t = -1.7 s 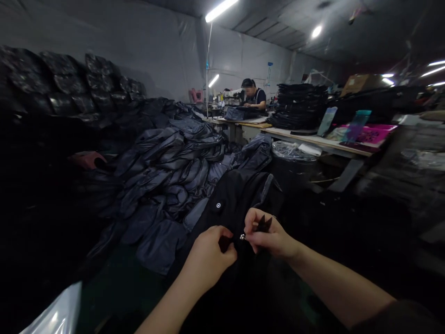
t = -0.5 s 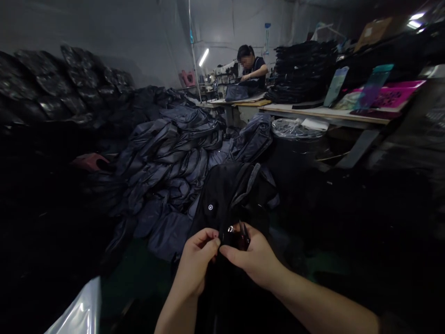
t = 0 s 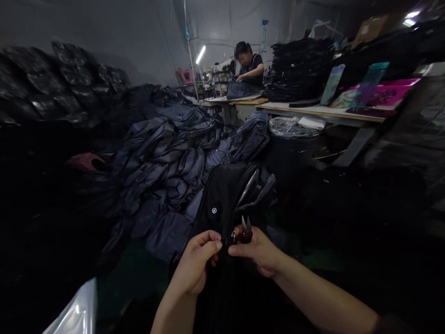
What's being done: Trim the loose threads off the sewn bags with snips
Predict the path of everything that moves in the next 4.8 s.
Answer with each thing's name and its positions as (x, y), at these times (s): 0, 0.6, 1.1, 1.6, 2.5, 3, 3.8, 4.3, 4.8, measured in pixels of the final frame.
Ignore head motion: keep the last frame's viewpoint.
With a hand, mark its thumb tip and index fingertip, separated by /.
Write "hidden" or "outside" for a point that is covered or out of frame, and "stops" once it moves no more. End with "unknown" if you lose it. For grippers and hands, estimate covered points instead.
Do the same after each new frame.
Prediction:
black backpack with round logo: (229, 243) (232, 243) (236, 247) (237, 248) (241, 250) (242, 252) (241, 255) stops
thread snips with red handle: (245, 233) (257, 237) (265, 250) (260, 246) (266, 254) (266, 264) (270, 269) (263, 268) (261, 258)
left hand: (222, 243)/(220, 245) (232, 235)/(231, 238) (234, 234)/(230, 239) (238, 238)/(234, 246) (240, 234)/(238, 242) (238, 236)/(233, 244) (239, 238)/(231, 247) (236, 238)/(229, 249) (235, 237)/(228, 249)
right hand: (230, 254)/(232, 241) (233, 255)/(241, 243) (242, 253)/(247, 245) (252, 242)/(254, 255) (254, 238)/(259, 254) (248, 249)/(255, 262) (248, 250)/(255, 264) (245, 252)/(252, 266) (246, 256)/(253, 268)

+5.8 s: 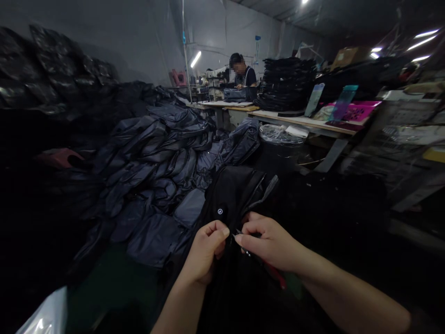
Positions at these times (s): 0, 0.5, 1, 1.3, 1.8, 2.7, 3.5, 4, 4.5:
thread snips with red handle: (257, 257) (258, 257) (250, 242) (250, 241) (250, 242) stops

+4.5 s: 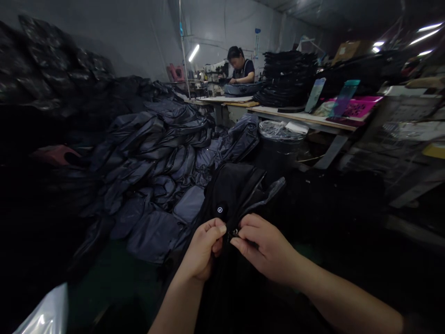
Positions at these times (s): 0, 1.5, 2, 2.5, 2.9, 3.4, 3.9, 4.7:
right hand: (235, 242)/(245, 252) (237, 238)/(243, 252) (235, 235)/(241, 251) (236, 237)/(242, 250) (237, 237)/(243, 251) (238, 226)/(246, 242) (235, 245)/(239, 258) (233, 250)/(241, 259)

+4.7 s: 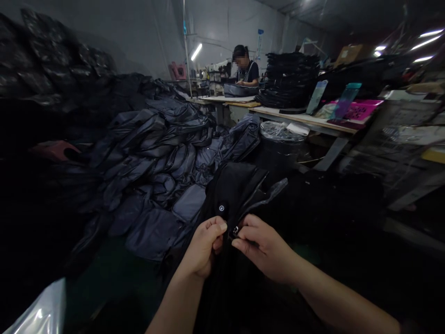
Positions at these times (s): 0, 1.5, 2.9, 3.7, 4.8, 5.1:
thread snips with red handle: (250, 244) (247, 246) (246, 247) (244, 243) (265, 248) (245, 240)
right hand: (235, 245)/(243, 255) (235, 250)/(241, 258) (234, 249)/(242, 258) (228, 248)/(234, 243) (256, 251)/(253, 251) (240, 232)/(232, 229)

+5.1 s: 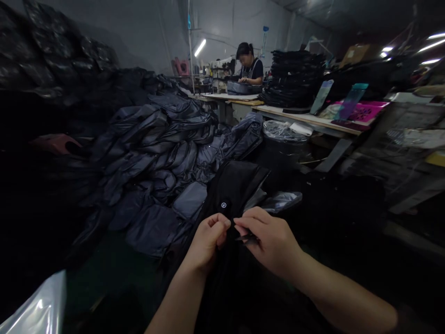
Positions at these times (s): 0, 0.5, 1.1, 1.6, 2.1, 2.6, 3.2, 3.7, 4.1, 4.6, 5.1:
thread snips with red handle: (249, 238) (264, 218) (251, 238) (240, 243) (260, 238) (256, 226) (254, 231) (254, 256) (253, 256) (254, 258) (255, 260)
left hand: (231, 221)/(226, 231) (232, 220)/(226, 228) (235, 219)/(229, 229) (238, 223)/(231, 231) (234, 220)/(229, 230) (234, 231)/(234, 233) (237, 230)/(235, 234) (233, 233)/(228, 236) stops
right hand: (244, 231)/(236, 227) (258, 206)/(257, 207) (248, 231)/(240, 227) (244, 230)/(244, 231) (243, 240)/(244, 239) (242, 230)/(245, 231) (249, 229)/(247, 240) (242, 239)/(245, 257) stops

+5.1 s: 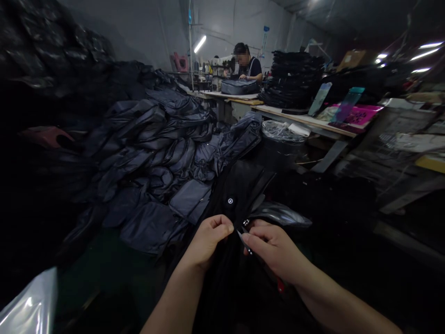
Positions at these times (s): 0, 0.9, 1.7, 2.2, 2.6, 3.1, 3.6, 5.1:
thread snips with red handle: (257, 254) (251, 239) (252, 248) (252, 243) (253, 234) (253, 224) (255, 225) hidden
left hand: (235, 229)/(229, 232) (232, 227)/(227, 231) (231, 226)/(227, 230) (232, 228)/(227, 232) (230, 227)/(225, 231) (234, 226)/(230, 226) (234, 229)/(236, 230) (236, 230)/(238, 232)
right hand: (243, 235)/(247, 255) (243, 239)/(246, 248) (242, 251)/(244, 259) (243, 240)/(251, 254) (249, 229)/(244, 237) (241, 229)/(241, 226) (241, 229)/(244, 228) (256, 231)/(250, 225)

